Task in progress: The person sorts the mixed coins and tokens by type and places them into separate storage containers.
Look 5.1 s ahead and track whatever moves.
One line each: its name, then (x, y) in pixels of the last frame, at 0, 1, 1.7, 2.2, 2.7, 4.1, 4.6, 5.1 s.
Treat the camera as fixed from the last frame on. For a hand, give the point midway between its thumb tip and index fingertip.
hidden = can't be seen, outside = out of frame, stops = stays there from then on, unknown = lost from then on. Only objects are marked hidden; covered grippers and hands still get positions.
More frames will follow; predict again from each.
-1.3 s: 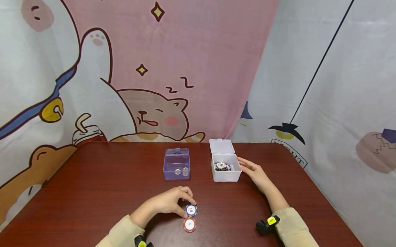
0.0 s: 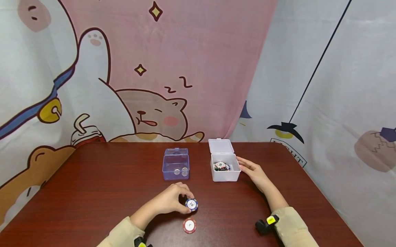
blue and white poker chip: (192, 204) (206, 186) (212, 175) (215, 165) (220, 160) hidden hidden (216, 165)
left hand: (196, 207) (211, 188) (217, 176) (221, 167) (225, 161) (225, 160) (224, 159) (223, 165)

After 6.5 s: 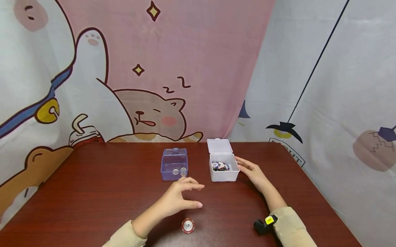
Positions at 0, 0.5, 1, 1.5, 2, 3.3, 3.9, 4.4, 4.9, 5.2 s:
red and white poker chip: (187, 226) (187, 226) (187, 226) (187, 226) (188, 226) (186, 226) (191, 216) (200, 202) (206, 189) (208, 183)
left hand: (208, 197) (203, 212) (197, 221) (195, 228) (194, 230) (190, 229) (196, 220) (204, 204) (211, 192) (214, 186)

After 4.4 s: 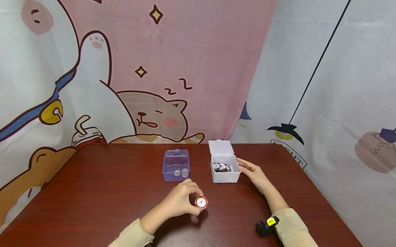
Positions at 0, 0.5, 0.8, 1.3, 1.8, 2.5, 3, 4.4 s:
red and white poker chip: (201, 202) (208, 190) (210, 184) (213, 176) (216, 166) (218, 161) (220, 162) hidden
left hand: (206, 205) (213, 193) (216, 187) (218, 179) (221, 167) (224, 162) stops

